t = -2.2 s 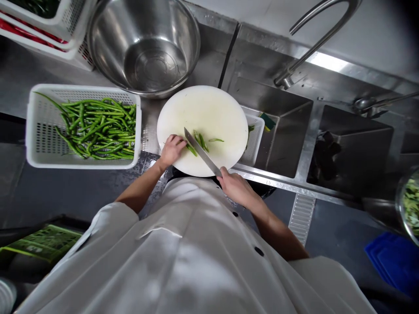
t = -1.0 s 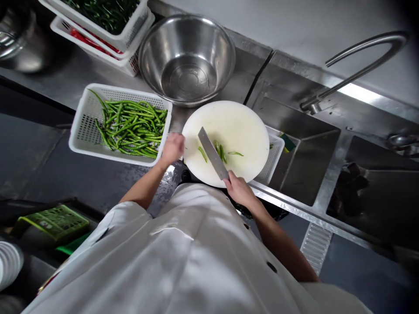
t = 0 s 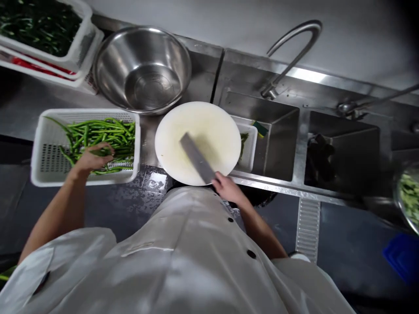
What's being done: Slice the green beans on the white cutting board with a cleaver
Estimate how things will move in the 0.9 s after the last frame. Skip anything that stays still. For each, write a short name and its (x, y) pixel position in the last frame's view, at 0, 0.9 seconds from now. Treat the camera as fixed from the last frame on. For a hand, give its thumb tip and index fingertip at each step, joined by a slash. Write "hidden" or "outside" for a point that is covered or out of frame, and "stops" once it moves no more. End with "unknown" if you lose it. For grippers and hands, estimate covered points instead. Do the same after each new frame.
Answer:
steel cleaver with black handle: (198, 160) (273, 190)
right hand: (214, 179)/(213, 179) (271, 172)/(273, 179)

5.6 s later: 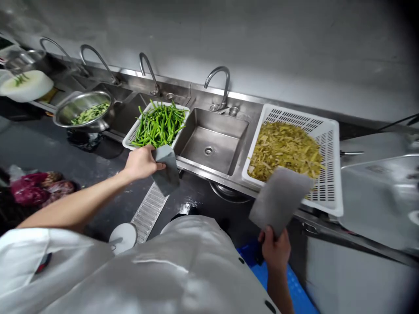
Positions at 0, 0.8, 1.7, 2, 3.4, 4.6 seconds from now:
steel cleaver with black handle: (280, 202) (237, 194) (210, 193) hidden (208, 149) (209, 207)
gray sharpening stone: (166, 169) (197, 177) (196, 178) (196, 178) (198, 177) (200, 177)
left hand: (163, 166)/(155, 155) (187, 196)/(194, 185) unknown
right hand: (265, 226)/(266, 234) (239, 214)/(244, 214) (214, 207)/(216, 204) unknown

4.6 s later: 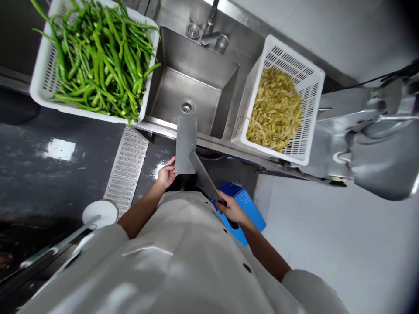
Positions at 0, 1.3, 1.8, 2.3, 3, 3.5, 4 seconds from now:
steel cleaver with black handle: (206, 179) (280, 157) (270, 153) (248, 167) (233, 150) (238, 160) (274, 158)
gray sharpening stone: (187, 145) hidden (235, 139) (235, 139) (235, 139) (235, 139) (225, 139)
right hand: (215, 205)/(209, 195) (272, 178)/(269, 184) (273, 179)/(266, 180) (261, 194)/(252, 196) (249, 195)/(235, 197) (258, 189)/(244, 190) (279, 184)/(278, 185)

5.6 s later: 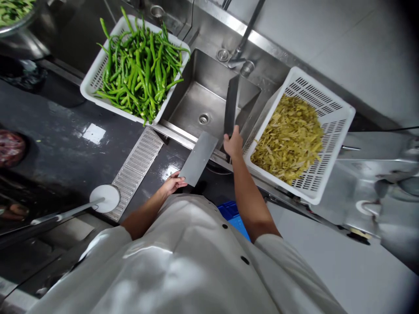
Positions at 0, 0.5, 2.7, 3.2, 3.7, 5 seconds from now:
steel cleaver with black handle: (232, 106) (199, 168) (367, 209) (339, 200) (314, 154) (221, 96)
gray sharpening stone: (198, 159) (195, 150) hidden hidden hidden hidden
right hand: (226, 134)/(231, 126) (209, 192)/(208, 178) (351, 229)/(327, 228) (328, 219)/(313, 221) (307, 177)/(297, 186) (217, 109)/(218, 108)

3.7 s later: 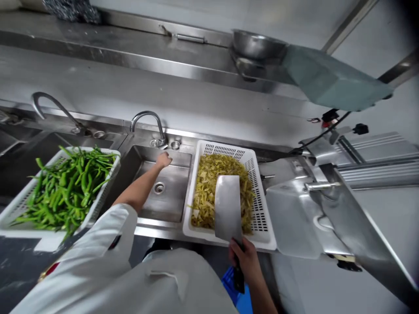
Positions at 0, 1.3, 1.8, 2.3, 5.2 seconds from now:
steel cleaver with black handle: (228, 209) (161, 175) (156, 181) (163, 189) outside
left hand: (173, 160)/(170, 157) (163, 150)/(161, 150) unknown
right hand: (229, 239)/(232, 251) (159, 187)/(161, 185) (158, 196)/(158, 190) (158, 199)/(160, 201) outside

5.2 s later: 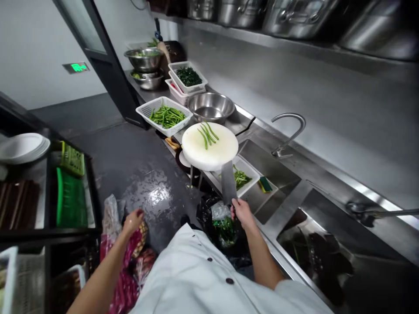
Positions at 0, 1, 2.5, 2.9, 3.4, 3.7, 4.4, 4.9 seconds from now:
steel cleaver with black handle: (228, 184) (210, 160) (200, 141) (200, 139) (204, 145) (201, 143) (200, 140) (197, 149)
long green bean: (203, 140) (197, 130) (195, 134) (194, 134) (197, 141) (196, 139) (196, 141) (204, 146)
left hand: (143, 213)/(145, 213) (200, 146)/(202, 149) (195, 141)/(196, 143) (194, 140)/(196, 143) (196, 142)/(197, 145) (196, 142)/(197, 145) (195, 142)/(197, 145) (206, 134)/(209, 137)
right hand: (230, 197)/(235, 203) (206, 173)/(206, 177) (201, 152)/(202, 155) (201, 149)/(202, 152) (205, 155)/(206, 159) (201, 154)/(202, 157) (201, 149)/(202, 153) (199, 160)/(199, 164)

